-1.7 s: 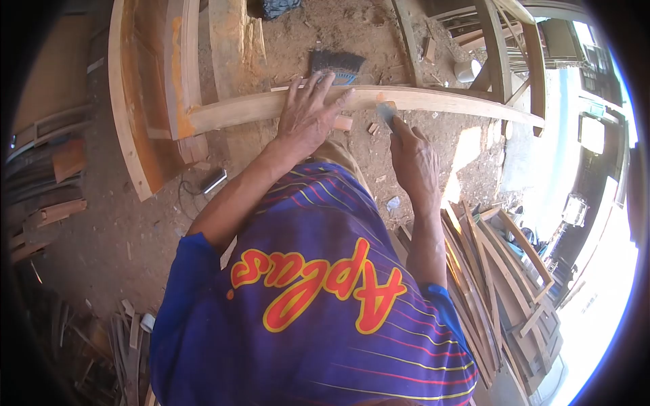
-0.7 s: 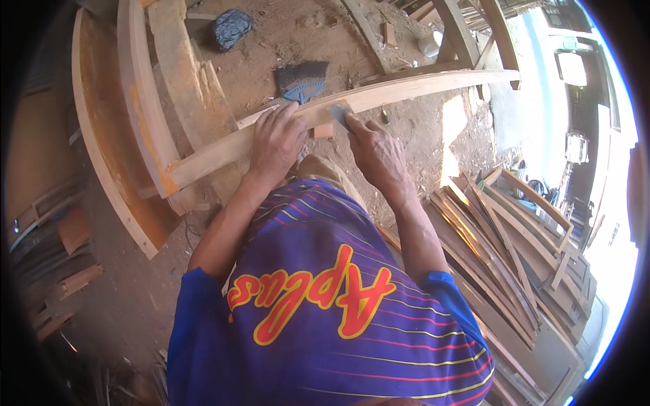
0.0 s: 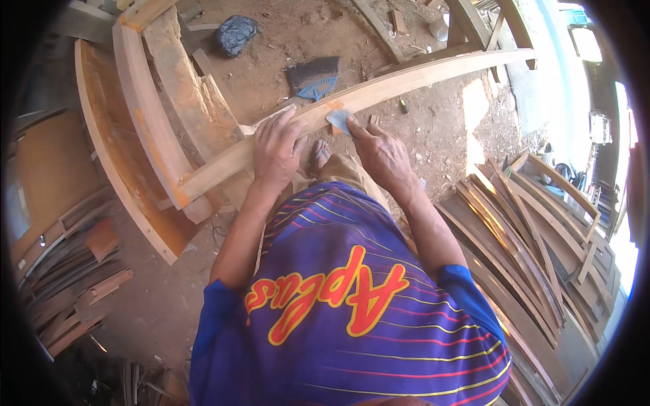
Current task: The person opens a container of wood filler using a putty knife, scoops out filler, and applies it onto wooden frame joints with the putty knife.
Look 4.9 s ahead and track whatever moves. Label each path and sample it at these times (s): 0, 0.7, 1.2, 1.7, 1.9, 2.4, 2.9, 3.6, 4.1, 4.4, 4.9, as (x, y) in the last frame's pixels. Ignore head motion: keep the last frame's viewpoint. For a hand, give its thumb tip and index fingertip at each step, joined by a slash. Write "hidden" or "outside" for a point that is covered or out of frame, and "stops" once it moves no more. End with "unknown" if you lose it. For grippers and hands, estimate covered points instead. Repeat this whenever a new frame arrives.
putty knife with wooden handle: (347, 127) (434, 115) (442, 123) (460, 94) (453, 97) (475, 82) (472, 79) (489, 96) (509, 73) (485, 74) (500, 82)
left hand: (301, 140)/(300, 121) (313, 137)/(303, 105) (315, 131)/(300, 101) (316, 131)/(298, 106) (316, 131)/(297, 106) (317, 130)/(299, 104) (314, 134)/(294, 109) (319, 133)/(296, 108) (214, 133)/(201, 101) (271, 74)/(267, 41) (312, 55)/(289, 63)
right hand: (363, 143)/(352, 122) (431, 128)/(436, 110) (446, 134)/(445, 121) (467, 103)/(460, 102) (460, 105)/(454, 108) (478, 93)/(476, 82) (482, 93)/(475, 80) (494, 107)/(490, 95) (513, 78)/(500, 66) (494, 79)/(480, 77) (504, 84)/(495, 80)

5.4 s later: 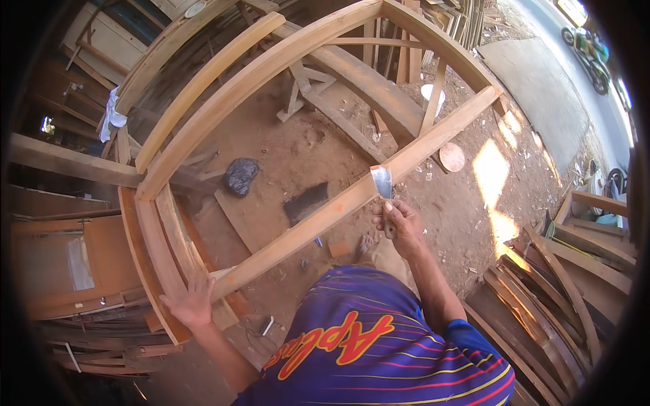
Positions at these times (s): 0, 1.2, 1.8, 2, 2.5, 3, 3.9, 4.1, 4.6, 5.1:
putty knife with wooden handle: (386, 197) (324, 231) (325, 225) (343, 217) (360, 200) (347, 201) (328, 212) (328, 214) (378, 208) (435, 165)
left hand: (158, 294)/(183, 274) (151, 306)/(165, 280) (158, 290)/(177, 266) (165, 278)/(188, 252) (188, 283)/(208, 254) (235, 272)/(258, 254) (248, 313)/(276, 311) (264, 312)/(291, 307) (305, 300)/(308, 295) (416, 262)/(401, 251)
right hand: (388, 203)/(379, 204) (327, 250)/(330, 237) (342, 235)/(338, 236) (359, 229)/(355, 233) (380, 209)/(375, 217) (362, 208)/(362, 214) (346, 220)/(347, 225) (341, 221)/(345, 223) (402, 212)/(396, 216) (456, 172)/(453, 178)

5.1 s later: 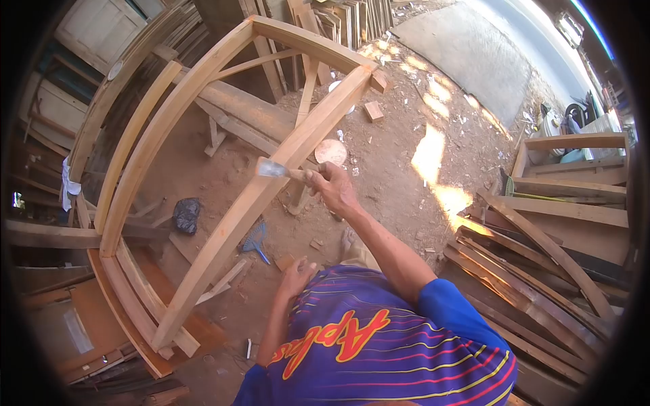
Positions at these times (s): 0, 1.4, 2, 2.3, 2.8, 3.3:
putty knife with wooden handle: (286, 173) (383, 75) (401, 80) (407, 69) (384, 49) (358, 48)
round reddish sanding disc: (330, 153) (330, 152) (336, 142) (351, 100) (300, 103) (266, 123)
left hand: (313, 266)/(303, 257) (347, 162)/(334, 141) (348, 141)/(343, 129) (351, 91)/(348, 95) (292, 91)/(285, 94) (258, 117)/(255, 123)
right hand: (310, 172)/(314, 177) (404, 77)/(394, 83) (413, 92)/(408, 96) (416, 80)/(411, 82) (389, 47)/(388, 54) (363, 47)/(366, 55)

